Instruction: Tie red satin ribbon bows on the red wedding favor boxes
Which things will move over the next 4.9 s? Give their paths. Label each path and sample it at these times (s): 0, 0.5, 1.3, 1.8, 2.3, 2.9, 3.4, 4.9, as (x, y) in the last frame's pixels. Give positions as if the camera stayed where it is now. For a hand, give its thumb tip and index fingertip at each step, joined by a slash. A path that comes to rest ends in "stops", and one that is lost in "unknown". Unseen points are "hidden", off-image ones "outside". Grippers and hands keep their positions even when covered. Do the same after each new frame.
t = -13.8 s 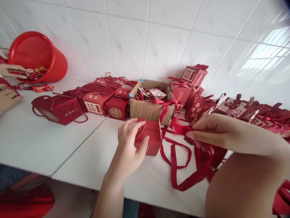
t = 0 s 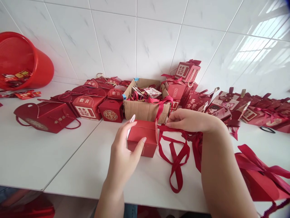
small red favor box: (143, 139) (143, 139) (145, 140) (145, 141) (145, 141) (147, 142) (152, 144) (159, 134)
red satin ribbon: (175, 157) (176, 157) (175, 157) (173, 157) (174, 157) (182, 132) (174, 160) (175, 159)
right hand: (167, 128)/(178, 128) (167, 126)/(181, 125) (162, 126)/(164, 124) (157, 120)/(156, 122) (159, 122)/(160, 125) (279, 58)/(265, 53) (143, 122)/(143, 124) (167, 118)/(160, 117)

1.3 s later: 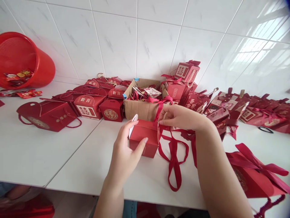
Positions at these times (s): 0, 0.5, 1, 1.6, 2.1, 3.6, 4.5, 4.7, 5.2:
small red favor box: (145, 139) (145, 139) (144, 139) (147, 140) (151, 142) (158, 132) stops
red satin ribbon: (174, 155) (172, 155) (173, 155) (180, 130) (173, 157) (174, 157) (173, 159) stops
right hand: (161, 125)/(164, 123) (156, 119)/(156, 121) (159, 121)/(159, 124) (270, 60)/(256, 55) (143, 121)/(143, 123) (166, 118)/(159, 117) (161, 119)/(155, 118) (162, 118)/(158, 116) (160, 119)/(155, 120)

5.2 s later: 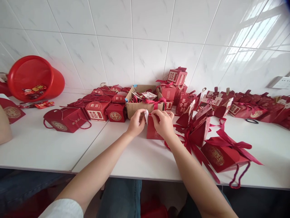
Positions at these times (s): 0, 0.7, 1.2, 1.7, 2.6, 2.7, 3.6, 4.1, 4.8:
red satin ribbon: (167, 145) (167, 145) (178, 139) (169, 146) (171, 142) stops
left hand: (146, 117)/(146, 112) (146, 119)/(149, 113) (147, 118)/(150, 114) (147, 116)/(150, 114) (140, 119)/(143, 118) (139, 120)/(142, 119) (143, 115)/(145, 115) (148, 114)/(144, 121) (148, 122)/(142, 123)
right hand: (155, 115)/(151, 116) (154, 116)/(150, 117) (152, 116)/(149, 118) (152, 116)/(149, 117) (177, 110)/(171, 110) (176, 112)/(171, 111) (169, 114)/(169, 120) (169, 115)/(172, 119) (170, 114)/(171, 123)

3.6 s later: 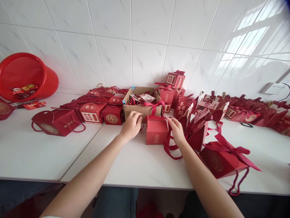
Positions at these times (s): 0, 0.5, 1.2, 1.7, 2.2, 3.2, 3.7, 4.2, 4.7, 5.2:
red satin ribbon: (169, 146) (169, 146) (168, 147) (167, 148) (167, 148) (168, 148) (168, 147) (168, 146) (170, 133) (168, 116)
left hand: (140, 118)/(142, 118) (147, 118)/(142, 124) (146, 126)/(139, 126) (146, 127)/(140, 127) (144, 131)/(139, 131) (139, 128)/(135, 128) (140, 131)/(135, 129) (139, 124)/(129, 128) (119, 105)/(118, 114) (138, 77)/(145, 83)
right hand: (168, 118)/(168, 124) (168, 119)/(170, 122) (169, 117)/(170, 126) (167, 120)/(169, 130) (167, 122)/(171, 130) (170, 122)/(174, 130) (169, 122)/(172, 131) (171, 119)/(176, 127) (184, 115)/(183, 122) (182, 89)/(172, 97)

